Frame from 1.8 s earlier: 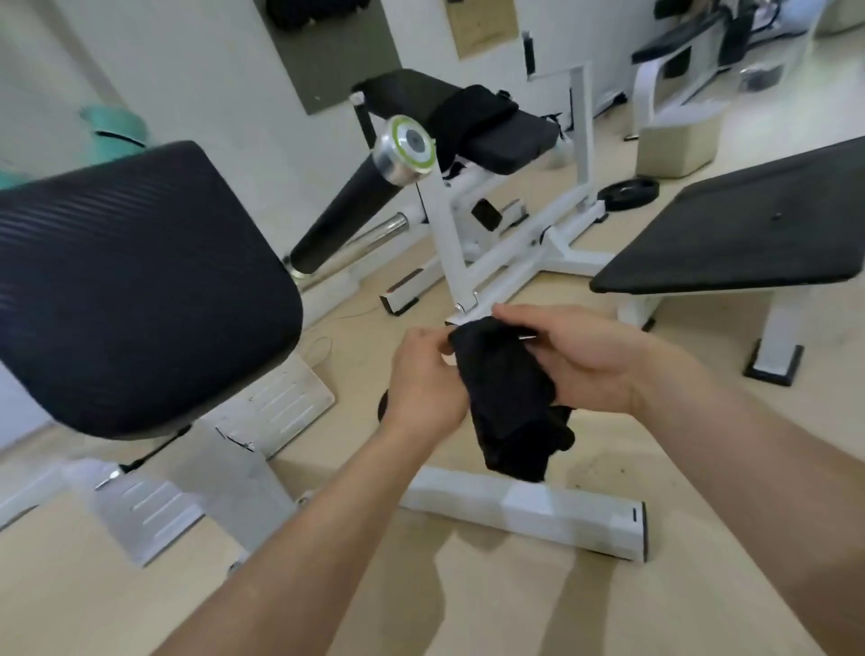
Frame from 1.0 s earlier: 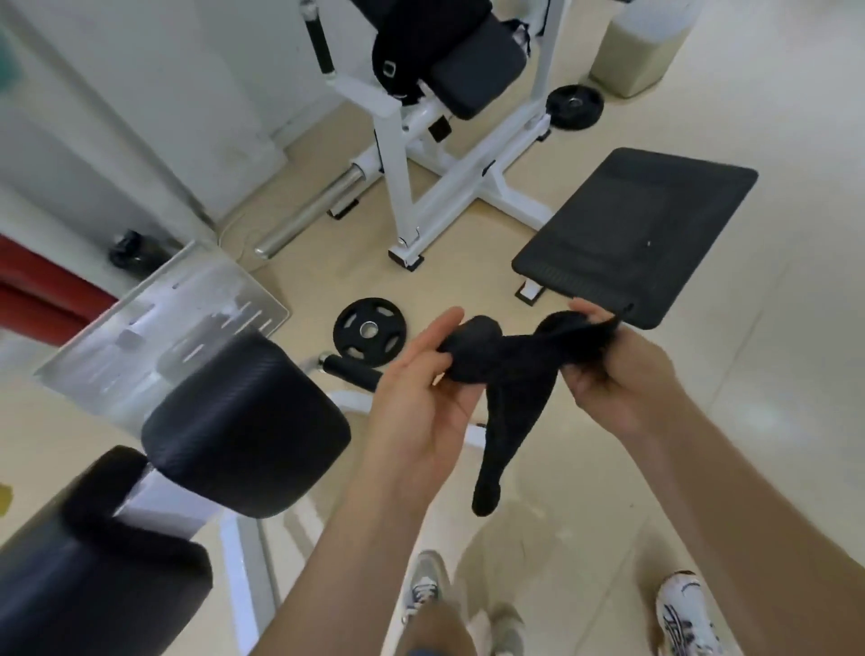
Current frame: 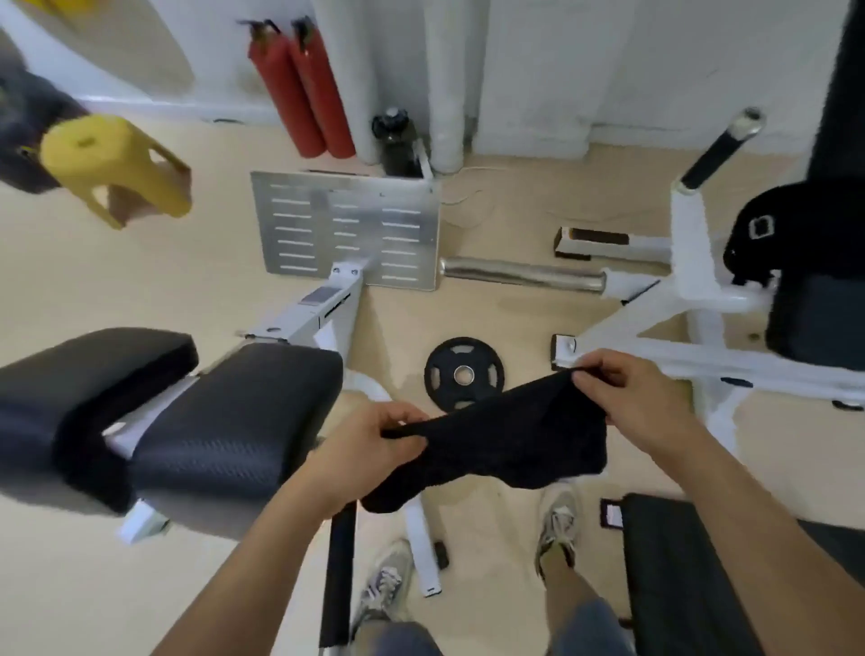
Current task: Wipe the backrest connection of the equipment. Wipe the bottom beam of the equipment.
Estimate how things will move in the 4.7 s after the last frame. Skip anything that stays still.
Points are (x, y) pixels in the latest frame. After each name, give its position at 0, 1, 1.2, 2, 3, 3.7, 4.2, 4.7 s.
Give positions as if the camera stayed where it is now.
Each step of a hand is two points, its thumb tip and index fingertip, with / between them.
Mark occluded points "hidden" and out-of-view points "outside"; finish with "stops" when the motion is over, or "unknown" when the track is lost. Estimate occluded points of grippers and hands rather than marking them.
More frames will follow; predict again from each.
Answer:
black cloth: (500, 438) (407, 394) (403, 412) (386, 382) (407, 411) (394, 399) (415, 489) (414, 479)
left hand: (422, 434)/(438, 431) (385, 425)/(390, 440) (401, 426)/(377, 431) (392, 394)/(365, 392) (404, 431)/(376, 423) (392, 403)/(365, 405) (425, 511)/(395, 516) (416, 496)/(390, 488)
right hand: (574, 369)/(566, 372) (409, 376)/(411, 372) (409, 401)/(405, 389) (377, 386)/(379, 382) (393, 411)/(396, 406) (395, 402)/(392, 400) (411, 490)/(408, 484) (426, 488)/(428, 491)

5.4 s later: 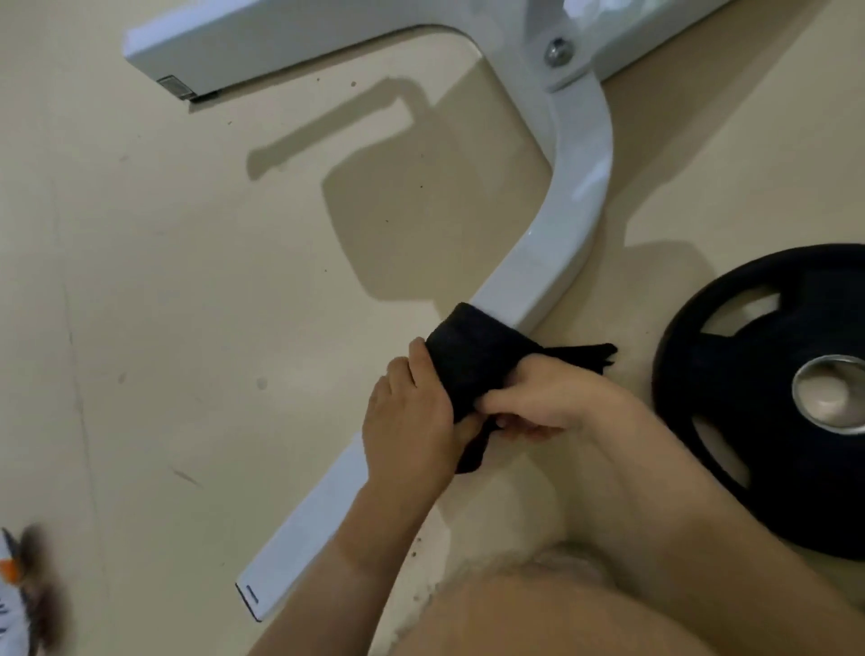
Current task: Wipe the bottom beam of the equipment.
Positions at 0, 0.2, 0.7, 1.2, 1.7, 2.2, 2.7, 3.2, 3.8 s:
black cloth: (484, 360) (530, 314) (553, 306) (608, 188) (593, 138) (631, 161) (630, 135) (601, 129) (577, 80)
left hand: (486, 396)/(431, 343) (495, 365)/(454, 344) (523, 335)/(495, 282) (602, 219)/(565, 201) (618, 153)/(579, 108) (638, 158)/(619, 103) (630, 187)/(629, 170) (599, 153)/(600, 125) (530, 107)/(556, 84)
right hand: (477, 398)/(487, 403) (512, 339)/(512, 329) (549, 314)/(555, 317) (581, 196)/(577, 216) (568, 113)/(571, 84) (630, 124)/(600, 145) (640, 115)/(627, 87) (587, 34)/(592, 24) (565, 38)/(571, 10)

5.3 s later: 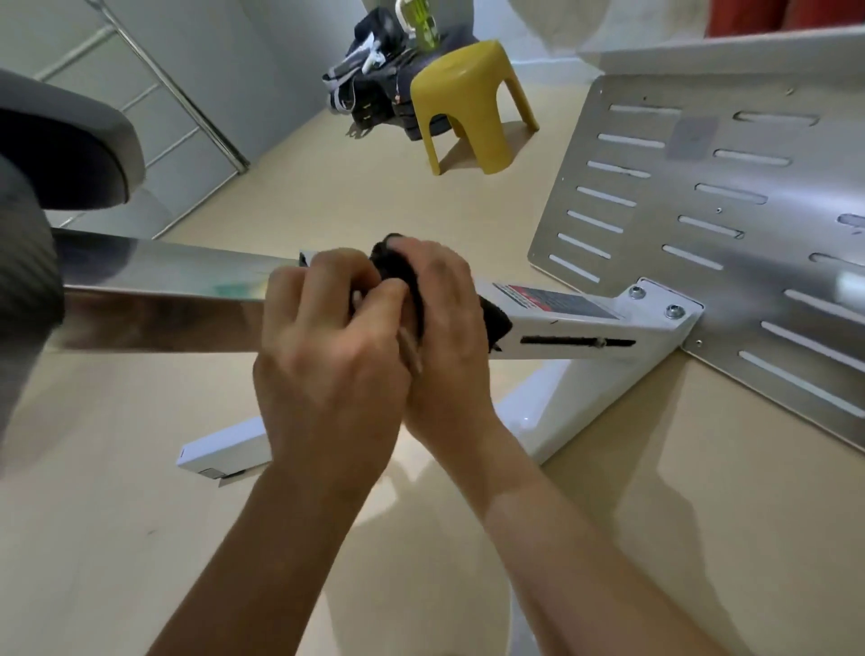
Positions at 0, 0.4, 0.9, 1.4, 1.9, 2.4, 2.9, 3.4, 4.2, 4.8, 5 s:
black cloth: (422, 298) (477, 314) (452, 338) (570, 321) (647, 347) (611, 356) (605, 406) (604, 389) (614, 402) (577, 428) (538, 449)
left hand: (384, 293)/(388, 296) (449, 314)/(448, 303) (373, 284)/(366, 304) (547, 317)/(546, 292) (634, 325)/(637, 294) (648, 375)/(655, 333) (583, 449)/(588, 408) (582, 419)/(571, 380) (621, 382)/(594, 351) (584, 417)/(560, 360) (543, 450)/(523, 393)
right hand: (383, 286)/(391, 247) (470, 282)/(460, 269) (522, 289)/(509, 282) (585, 315)/(570, 290) (648, 407)/(652, 373) (663, 354)/(664, 341) (590, 441)/(614, 400) (599, 428)/(617, 375) (634, 433)/(637, 383) (601, 444)/(602, 402) (553, 468)/(541, 436)

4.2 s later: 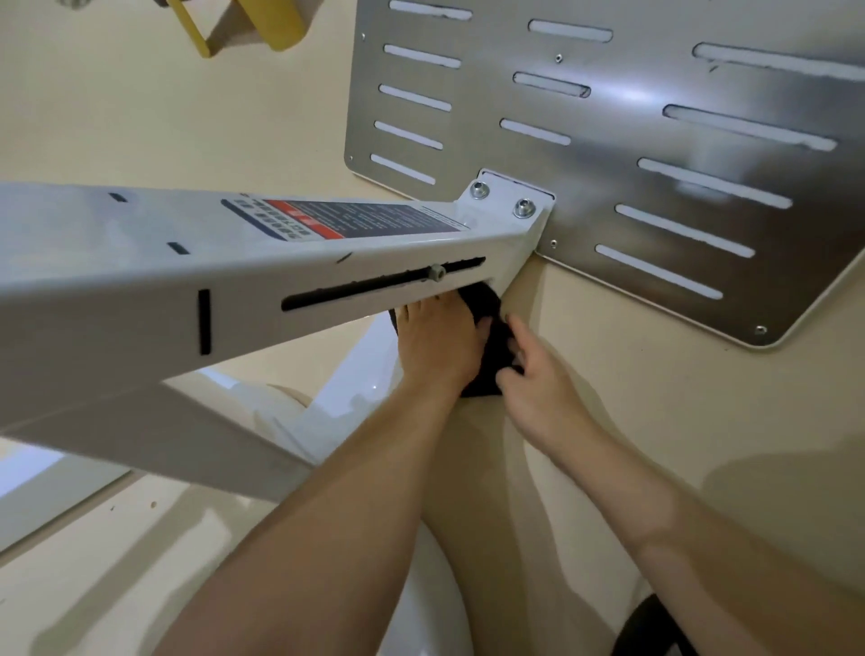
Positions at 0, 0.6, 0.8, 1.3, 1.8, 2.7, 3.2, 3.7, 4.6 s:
black cloth: (476, 338) (438, 383) (394, 425) (471, 608) outside (456, 563) (441, 630) (349, 537) (450, 604)
left hand: (479, 311)/(444, 277) (445, 364)/(404, 299) (404, 420)/(365, 353) (463, 591)/(444, 571) outside/(468, 595) (460, 589)/(439, 523) outside (358, 618)/(363, 584) outside/(378, 643)
right hand: (503, 374)/(498, 309) (467, 402)/(461, 343) (414, 452)/(394, 410) (502, 524)/(476, 523) (484, 557)/(460, 547) (443, 507)/(423, 502) (445, 654)/(436, 566) (334, 557)/(373, 471) (492, 528)/(434, 487)

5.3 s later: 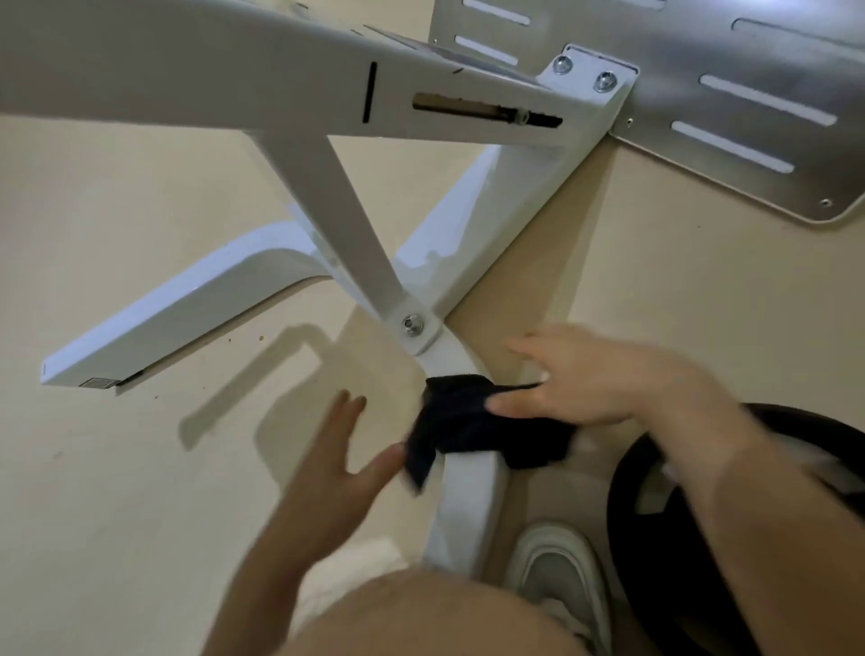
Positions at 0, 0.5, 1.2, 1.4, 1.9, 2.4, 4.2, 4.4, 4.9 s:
black cloth: (480, 419) (447, 345) (519, 400) (513, 391) (467, 348) (495, 298) (493, 351) (529, 376) (535, 396)
left hand: (416, 436)/(390, 398) (445, 347)/(465, 342) (504, 376)/(485, 380) (501, 381)/(480, 383) (483, 362)/(484, 340) (489, 296)/(438, 237) (497, 351)/(498, 307) (500, 365)/(512, 331) (520, 402)/(508, 390)
right hand: (481, 394)/(499, 370) (421, 318)/(433, 332) (533, 370)/(519, 355) (530, 389)/(522, 398) (489, 362)/(473, 364) (524, 307)/(527, 300) (492, 347)/(493, 351) (533, 345)/(512, 350) (511, 333)/(492, 343)

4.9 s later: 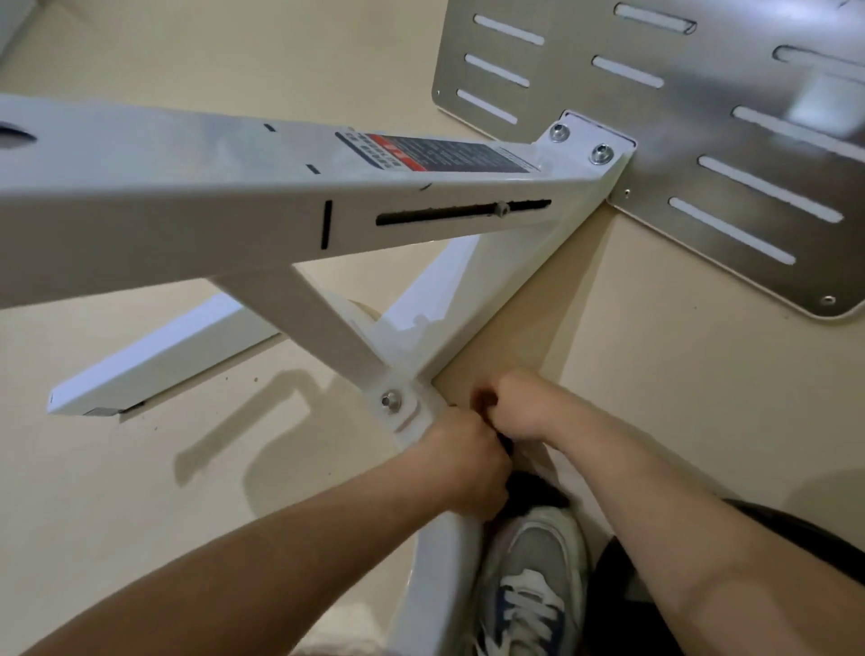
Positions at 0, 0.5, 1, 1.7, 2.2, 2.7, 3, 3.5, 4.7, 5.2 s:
black cloth: (514, 479) (448, 410) (485, 455) outside (419, 613) (396, 579) (476, 582) (464, 451) (454, 515) (501, 625)
left hand: (497, 486)/(488, 466) (469, 468)/(462, 427) (504, 517)/(506, 460) outside (433, 604)/(402, 543) (315, 558)/(340, 507) (475, 562)/(429, 510) (430, 409)/(420, 427) (437, 521)/(421, 529) (490, 530)/(503, 546)
right hand: (493, 410)/(474, 417) (472, 431)/(459, 424) (515, 494)/(492, 430) (451, 618)/(449, 616) (446, 625)/(438, 592) (405, 590)/(421, 605) (463, 599)/(463, 564) (444, 459)/(442, 398) (466, 575)/(457, 490) (550, 547)/(507, 534)

